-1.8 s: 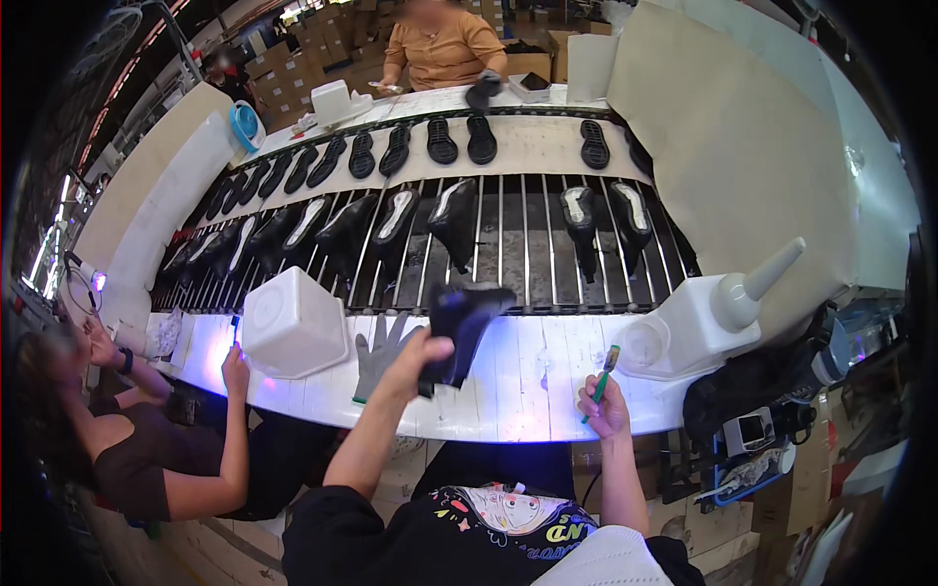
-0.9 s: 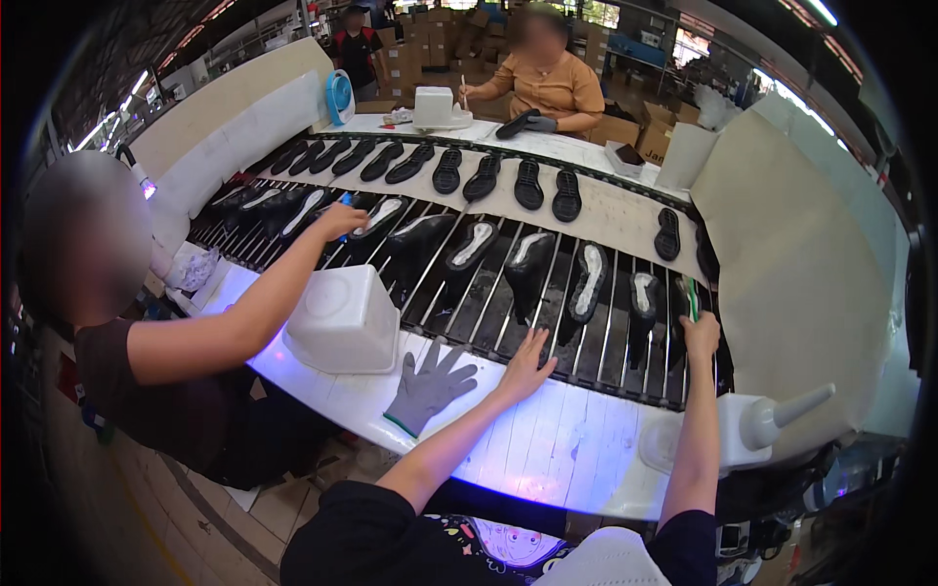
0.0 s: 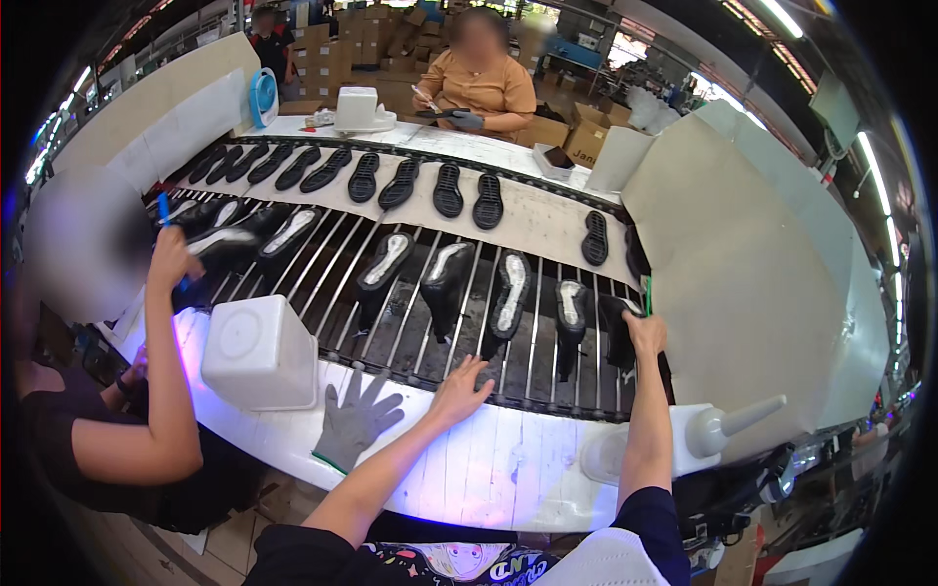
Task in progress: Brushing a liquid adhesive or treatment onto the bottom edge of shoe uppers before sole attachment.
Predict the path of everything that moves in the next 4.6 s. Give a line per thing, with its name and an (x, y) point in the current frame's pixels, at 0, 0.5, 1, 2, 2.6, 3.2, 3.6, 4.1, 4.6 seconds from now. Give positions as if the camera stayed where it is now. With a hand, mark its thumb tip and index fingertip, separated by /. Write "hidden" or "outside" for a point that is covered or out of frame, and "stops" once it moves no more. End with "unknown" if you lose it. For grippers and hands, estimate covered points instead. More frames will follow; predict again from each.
black ankle boot upper: (619, 327) (603, 367) (416, 446) (483, 515) (491, 517) (499, 515) (498, 516) (497, 524) (521, 502)
green toothbrush: (648, 300) (706, 328) (618, 467) (562, 497) (528, 508) (550, 451) (535, 510) (523, 552) (554, 511)
left hand: (490, 384)/(482, 363) (527, 406)/(532, 376) (454, 464)/(427, 428) (511, 534)/(470, 486) (512, 535)/(479, 505) (510, 528)/(492, 502) (515, 529)/(492, 493) (516, 545)/(508, 485) (501, 557)/(534, 509)
right hand: (624, 315)/(643, 326) (657, 344)/(658, 332) (624, 476)/(630, 475) (570, 507)/(569, 497) (535, 517)/(538, 514) (556, 461)/(560, 467) (541, 520)/(543, 519) (530, 559)/(536, 547) (560, 518)/(568, 507)

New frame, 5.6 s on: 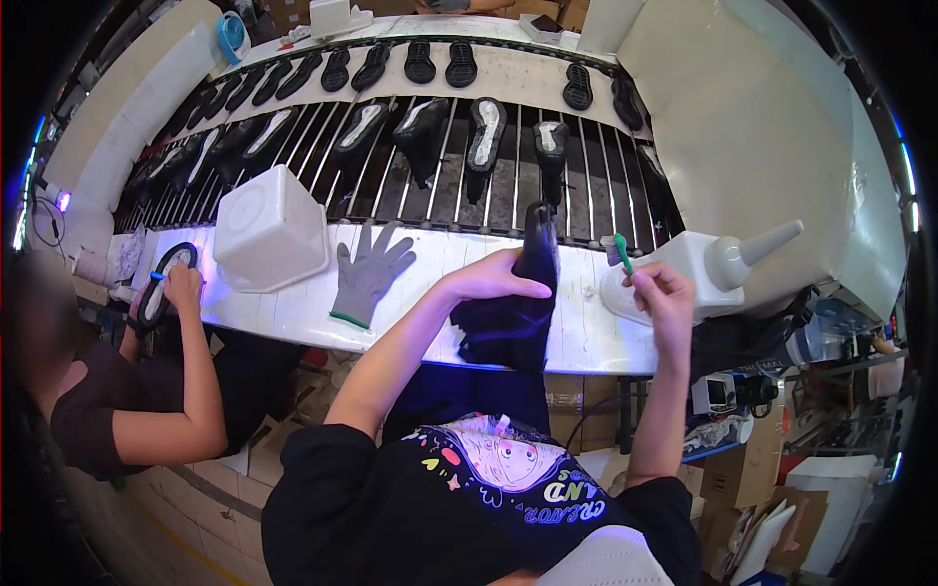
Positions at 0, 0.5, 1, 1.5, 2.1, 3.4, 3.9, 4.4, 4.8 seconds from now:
black ankle boot upper: (516, 305) (497, 315) (490, 315) (494, 315) (494, 315) (536, 348) (544, 352) (535, 334) (530, 315)
green toothbrush: (627, 265) (626, 305) (625, 309) (626, 303) (644, 299) (596, 303) (602, 246) (595, 359) (587, 311)
left hand: (546, 300)/(549, 273) (526, 275)/(520, 218) (521, 277)/(526, 227) (492, 240)/(479, 197) (477, 286)/(456, 280) (533, 299)/(548, 289) (546, 322)/(548, 300) (528, 295)/(538, 282) (517, 267)/(530, 264)
right hand: (629, 278)/(625, 281) (621, 315)/(622, 313) (626, 319)/(629, 314) (625, 317)/(629, 312) (652, 312)/(658, 311) (606, 315)/(614, 314) (621, 258)/(629, 258) (608, 368)/(615, 358) (601, 325)/(610, 319)

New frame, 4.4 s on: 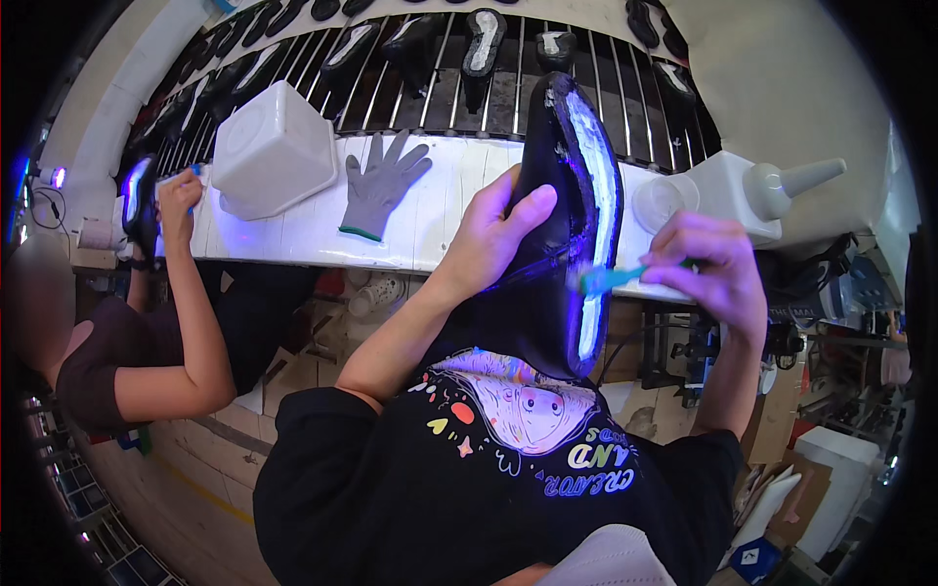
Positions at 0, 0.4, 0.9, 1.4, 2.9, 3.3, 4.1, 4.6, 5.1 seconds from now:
black ankle boot upper: (560, 242) (554, 221) (548, 250) (548, 293) (531, 202) (553, 235) (591, 67) stops
green toothbrush: (627, 274) (619, 220) (606, 278) (600, 252) (660, 248) stops
left hand: (552, 190)/(563, 180) (539, 161)/(553, 162) (541, 181)/(566, 214) (576, 277)/(594, 306) (481, 153)/(508, 164) (532, 206)/(531, 195) (489, 239)/(491, 237) (473, 240)/(474, 243) (476, 249)/(472, 258)
right hand: (645, 282)/(653, 270) (637, 231)/(646, 225) (620, 283)/(631, 269) (612, 260)/(623, 244) (571, 290)/(588, 242) (558, 277)/(571, 245) (581, 115)/(617, 97) (567, 243)/(591, 212) (578, 244)/(595, 217)

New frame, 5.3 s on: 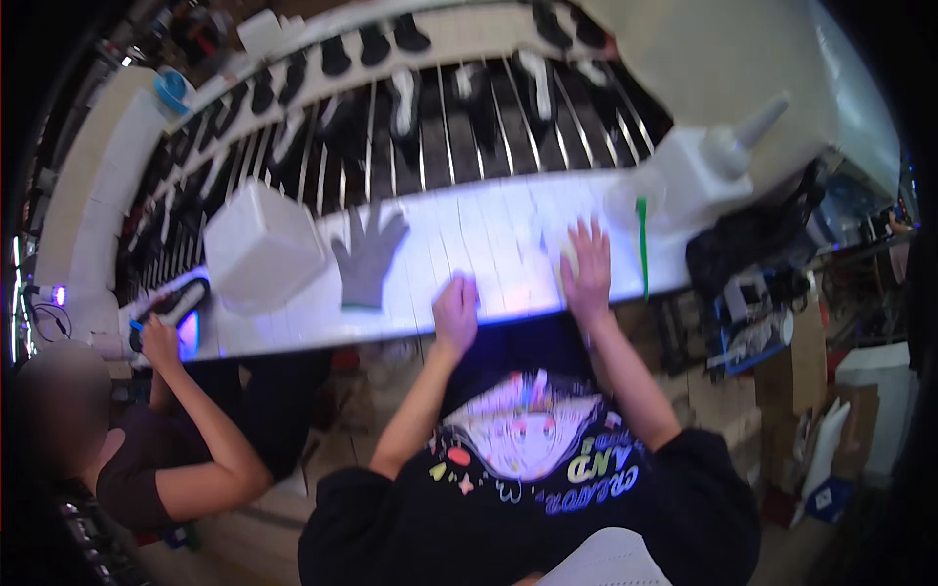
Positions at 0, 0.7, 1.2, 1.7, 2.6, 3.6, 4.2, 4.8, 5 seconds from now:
left hand: (467, 281)/(467, 294) (477, 286)/(469, 299) (491, 297)/(487, 306) (589, 380)/(585, 328) (560, 343)/(573, 327) (554, 366)/(562, 365) (443, 171)/(440, 191) stops
right hand: (565, 258)/(572, 230) (561, 250)/(562, 221) (561, 249)/(560, 221) (566, 251)/(565, 223) (562, 251)/(565, 219) (504, 252)/(495, 235) (559, 235)/(561, 226) (558, 227)/(553, 218) (595, 206)/(588, 189)

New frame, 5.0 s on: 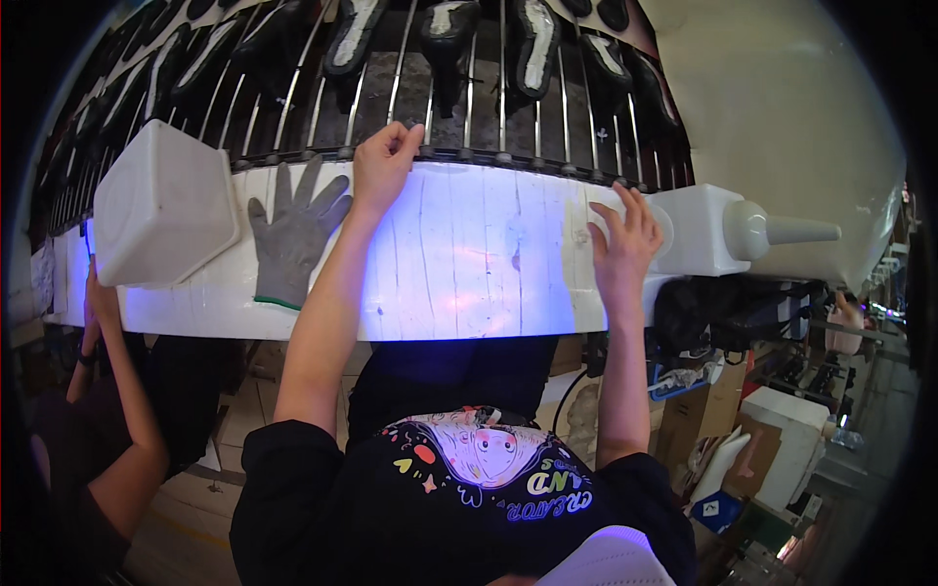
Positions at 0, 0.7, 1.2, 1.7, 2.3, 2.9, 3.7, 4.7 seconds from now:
right hand: (593, 232)/(595, 212) (598, 227)/(603, 237) (595, 230)/(600, 233) (623, 204)/(623, 202) (589, 240)/(589, 238) (593, 234)/(592, 234) (596, 225)/(600, 227) (598, 222)/(599, 218)

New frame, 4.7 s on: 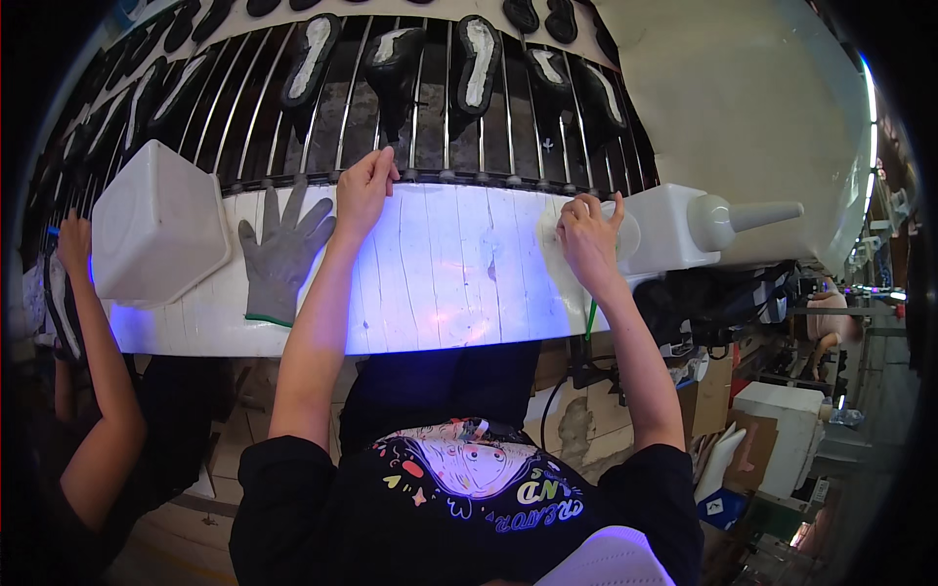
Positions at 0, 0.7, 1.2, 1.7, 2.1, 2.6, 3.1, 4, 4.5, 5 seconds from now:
right hand: (566, 229)/(567, 225) (566, 234)/(568, 236) (581, 218)/(581, 218) (574, 218)/(576, 216) (560, 235)/(561, 232) (564, 229)/(564, 229) (571, 227)/(572, 229) (571, 230)/(572, 231) (576, 244)/(578, 244) (576, 222)/(579, 222)

